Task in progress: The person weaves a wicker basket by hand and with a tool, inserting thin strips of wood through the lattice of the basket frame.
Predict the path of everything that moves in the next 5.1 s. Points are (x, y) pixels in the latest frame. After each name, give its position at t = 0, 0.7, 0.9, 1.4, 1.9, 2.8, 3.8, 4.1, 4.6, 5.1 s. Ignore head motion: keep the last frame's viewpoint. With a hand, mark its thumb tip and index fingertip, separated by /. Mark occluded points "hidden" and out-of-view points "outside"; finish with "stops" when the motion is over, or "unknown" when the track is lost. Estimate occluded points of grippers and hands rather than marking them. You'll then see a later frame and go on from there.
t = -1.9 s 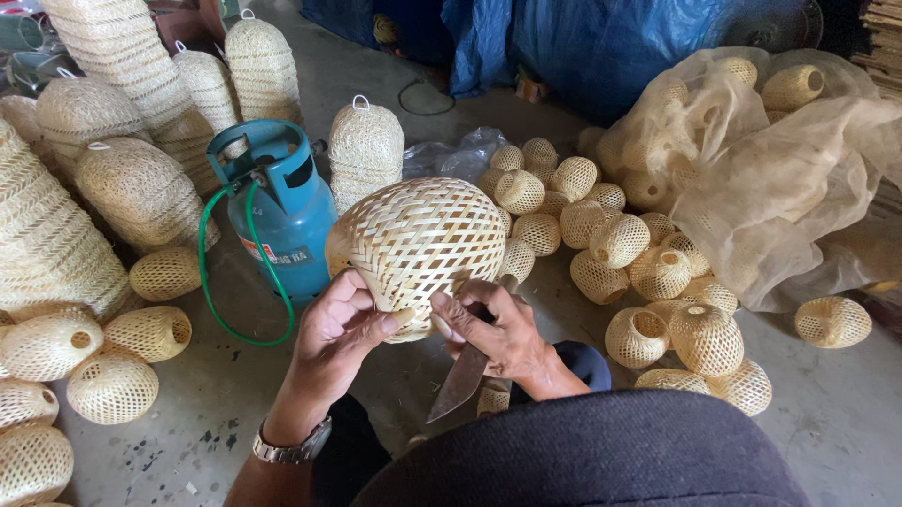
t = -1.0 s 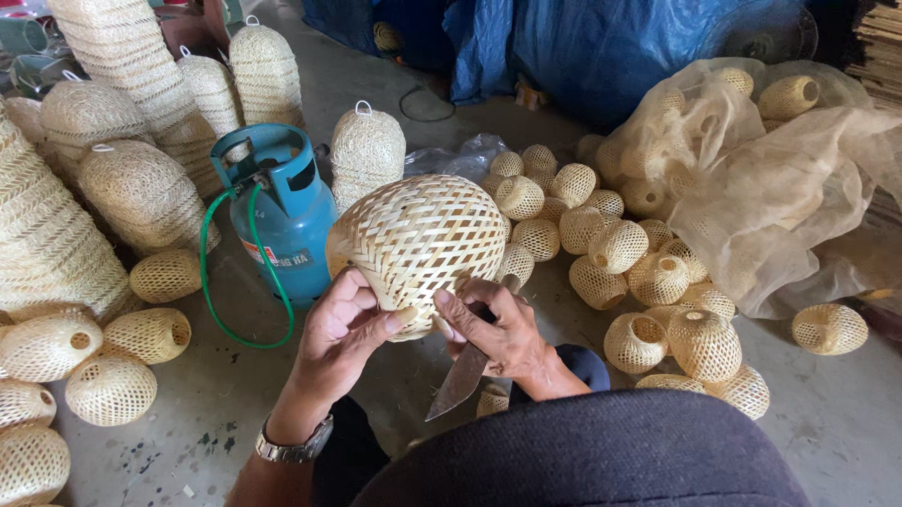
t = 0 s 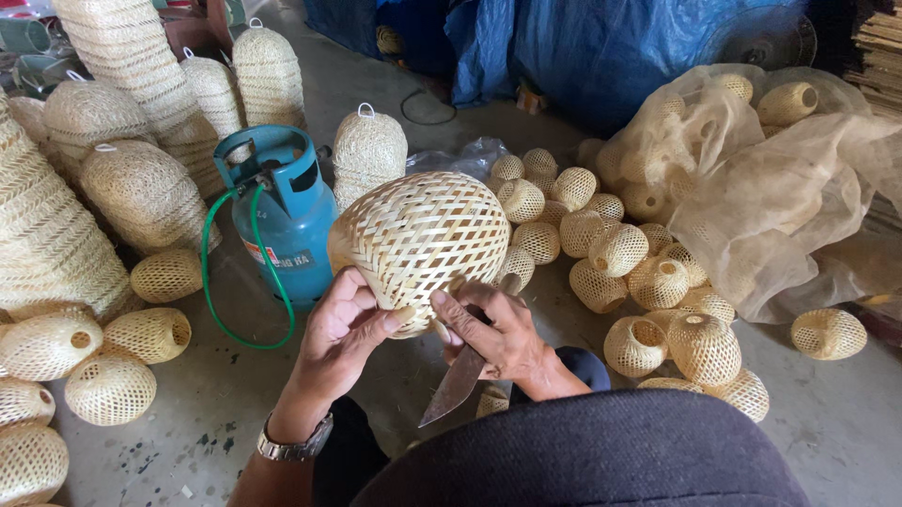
round woven bamboo basket: (420, 248) (415, 247) (402, 241) (398, 237) (414, 246) (415, 238) (414, 240) (412, 244) (413, 249) (426, 260)
knife with wooden handle: (468, 362) (471, 348) (480, 333) (475, 336) (479, 345) (499, 297) (486, 311) (487, 309) (484, 311) (514, 283)
left hand: (396, 316)/(396, 277) (395, 309)/(391, 273) (402, 312)/(392, 272) (399, 314)/(389, 269) (402, 319)/(397, 267) (403, 318)/(407, 259) (411, 317)/(410, 267) (411, 316)/(409, 269) (409, 315)/(407, 262) (396, 299)/(399, 256)
right hand: (446, 338)/(438, 298) (447, 332)/(434, 296) (456, 313)/(440, 287) (452, 303)/(439, 285) (455, 315)/(439, 293) (457, 311)/(449, 293) (452, 312)/(448, 292) (453, 309)/(446, 291) (456, 312)/(449, 296) (491, 269)/(489, 260)

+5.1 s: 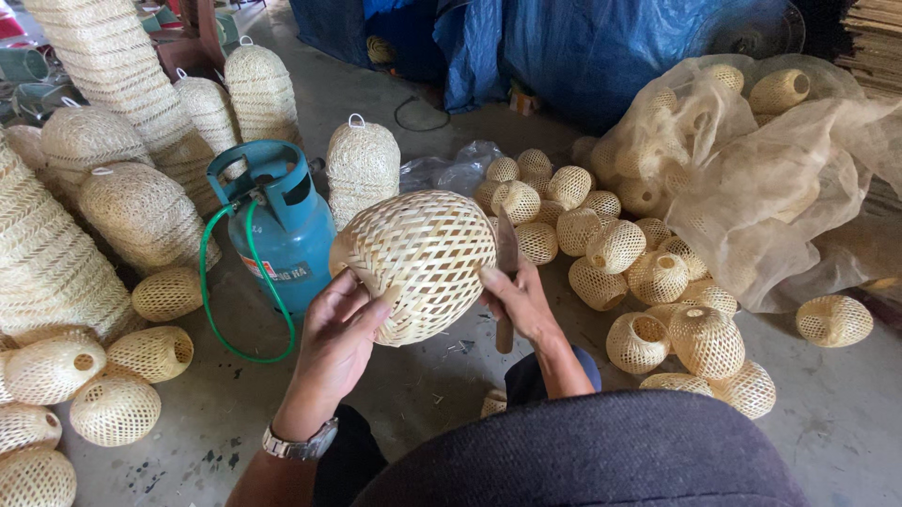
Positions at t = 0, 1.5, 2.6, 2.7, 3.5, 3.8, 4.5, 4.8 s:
knife with wooden handle: (506, 283) (496, 285) (503, 281) (504, 279) (496, 281) stops
left hand: (385, 304)/(387, 262) (417, 339)/(410, 319) (416, 332)/(408, 313) (413, 327)/(397, 293) (408, 331)/(401, 312) (403, 315)/(400, 289) (432, 355)/(425, 337) (414, 347)/(406, 303)
right hand: (482, 271)/(480, 262) (486, 284)/(476, 242) (495, 279)/(482, 270) (494, 281)/(485, 264) (505, 276)/(474, 256) (477, 287)/(474, 255) (505, 272)/(462, 259) (497, 284)/(471, 254)

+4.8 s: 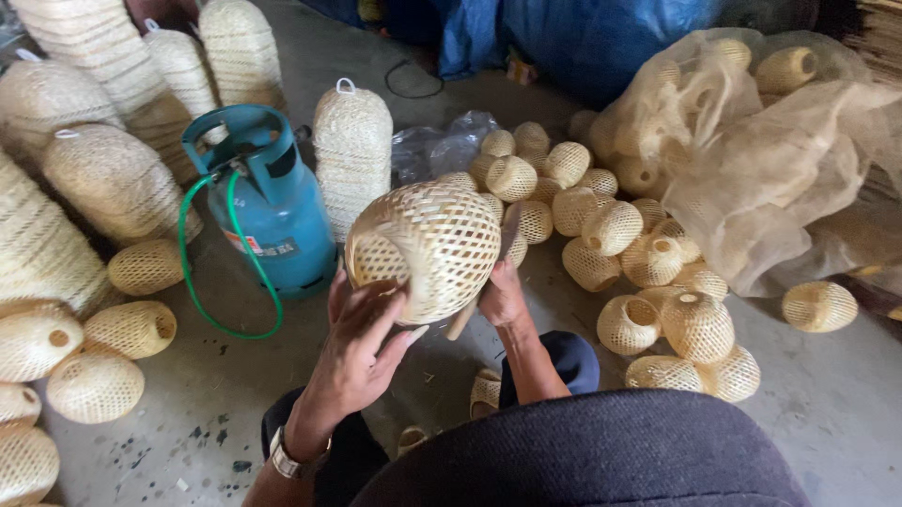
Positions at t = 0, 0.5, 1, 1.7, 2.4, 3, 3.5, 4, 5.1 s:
round woven bamboo basket: (423, 252) (418, 247) (422, 249) (423, 251) (415, 257) (398, 260) (341, 253) (354, 252) (319, 249)
knife with wooden handle: (492, 269) (499, 270) (503, 270) (505, 271) (498, 270) (496, 269) (487, 297) stops
left hand: (412, 334)/(405, 288) (370, 292)/(377, 279) (388, 306)/(384, 291) (379, 305)/(381, 279) (389, 292)/(385, 277) (365, 287)/(368, 274) (313, 281)/(366, 237) (322, 291)/(373, 244) (290, 299)/(348, 237)
right hand: (498, 268)/(471, 236) (485, 268)/(486, 232) (486, 272)/(488, 232) (491, 273)/(489, 235) (484, 273)/(481, 239) (505, 243)/(492, 219) (445, 318)/(439, 262) (424, 315)/(399, 259) (422, 314)/(381, 285)

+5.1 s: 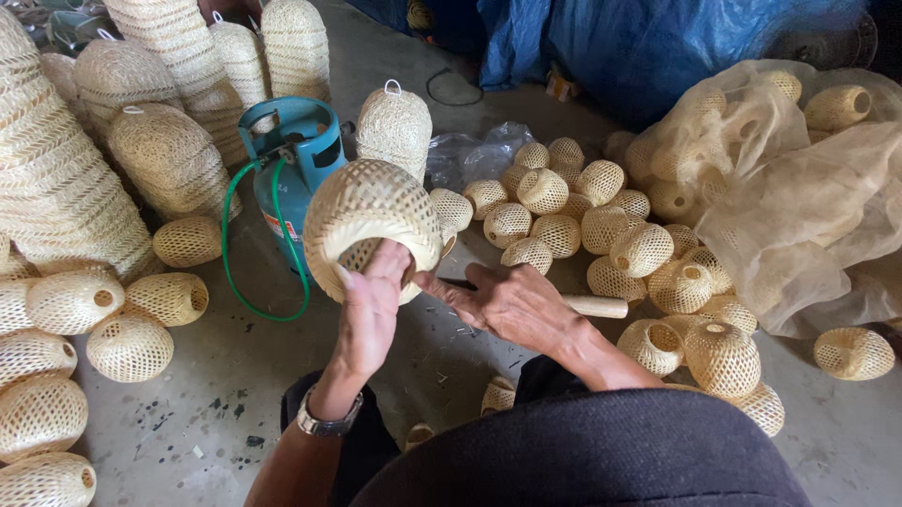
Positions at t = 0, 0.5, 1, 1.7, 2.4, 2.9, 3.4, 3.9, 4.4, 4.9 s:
round woven bamboo basket: (372, 232) (388, 235) (384, 220) (352, 243) (397, 235) (394, 233) (379, 243) (395, 240) (436, 256) (448, 245)
knife with wooden handle: (528, 296) (505, 308) (479, 322) (469, 333) (516, 322) (477, 327) (478, 330) (519, 316) (519, 295) (524, 301)
left hand: (344, 275)/(397, 225) (289, 236)/(377, 202) (321, 265)/(381, 203) (353, 300)/(364, 225) (281, 251)/(369, 204) (312, 271)/(375, 212) (306, 283)/(362, 213) (285, 254)/(376, 209) (318, 231)/(409, 210) (421, 268)/(429, 236)
right hand: (457, 307)/(423, 274) (437, 374)/(413, 357) (438, 313)/(440, 246) (428, 302)/(425, 258) (502, 261)/(498, 253) (434, 312)/(447, 246) (435, 304)/(431, 268) (485, 277)/(491, 243) (515, 252)/(494, 220) (521, 259)/(508, 233)

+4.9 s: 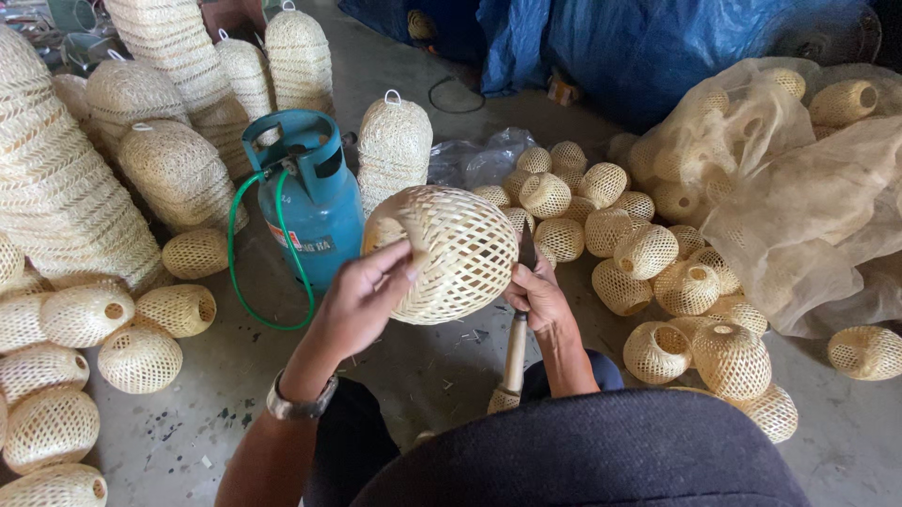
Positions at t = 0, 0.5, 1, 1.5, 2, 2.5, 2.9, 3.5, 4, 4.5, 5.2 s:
round woven bamboo basket: (441, 253) (456, 251) (456, 252) (459, 259) (465, 249) (462, 246) (467, 247) (464, 247) (466, 247) (468, 254) (465, 246)
knife with wooden handle: (520, 307) (522, 327) (521, 324) (522, 318) (534, 304) (529, 309) (537, 302) (542, 309) (539, 307) (543, 308) (537, 315)
left hand: (414, 278)/(422, 246) (440, 309)/(429, 273) (439, 306)/(429, 285) (431, 325)/(415, 278) (433, 304)/(429, 270) (434, 281)/(419, 272) (439, 293)/(429, 270) (435, 298)/(426, 284) (433, 295)/(425, 272) (439, 317)/(436, 286) (416, 276)/(414, 258)
right hand: (515, 265)/(502, 239) (537, 265)/(515, 261) (535, 268)/(514, 263) (536, 281)/(517, 266) (533, 275)/(531, 230) (525, 283)/(528, 237) (529, 282)/(534, 230) (546, 284)/(542, 231) (506, 297)/(534, 232) (530, 281)/(532, 234) (503, 308)/(517, 251)

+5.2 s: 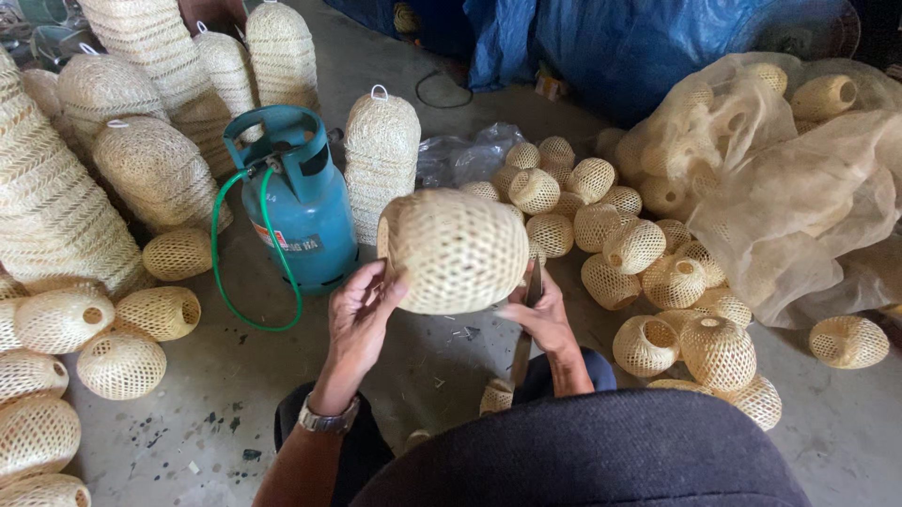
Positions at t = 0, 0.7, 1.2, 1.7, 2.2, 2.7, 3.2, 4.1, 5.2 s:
round woven bamboo basket: (454, 251) (444, 276) (438, 284) (432, 298) (436, 295) (424, 276) (420, 274) (424, 285) (397, 267)
knife with wooden handle: (528, 318) (546, 312) (512, 322) (513, 321) (521, 324) (514, 301) (490, 313) (506, 308) (512, 345)
left hand: (404, 283)/(402, 265) (417, 329)/(405, 299) (439, 367)/(370, 249) (424, 373)/(374, 248) (417, 339)/(386, 245) (427, 323)/(366, 232) (435, 338)/(367, 237) (411, 360)/(359, 242) (304, 277)/(357, 244)
right hand: (494, 312)/(507, 254) (531, 294)/(528, 243) (473, 344)/(485, 252) (474, 366)/(483, 251) (478, 348)/(480, 246) (468, 323)/(488, 245) (453, 334)/(450, 294) (467, 349)/(481, 244) (501, 314)/(484, 290)

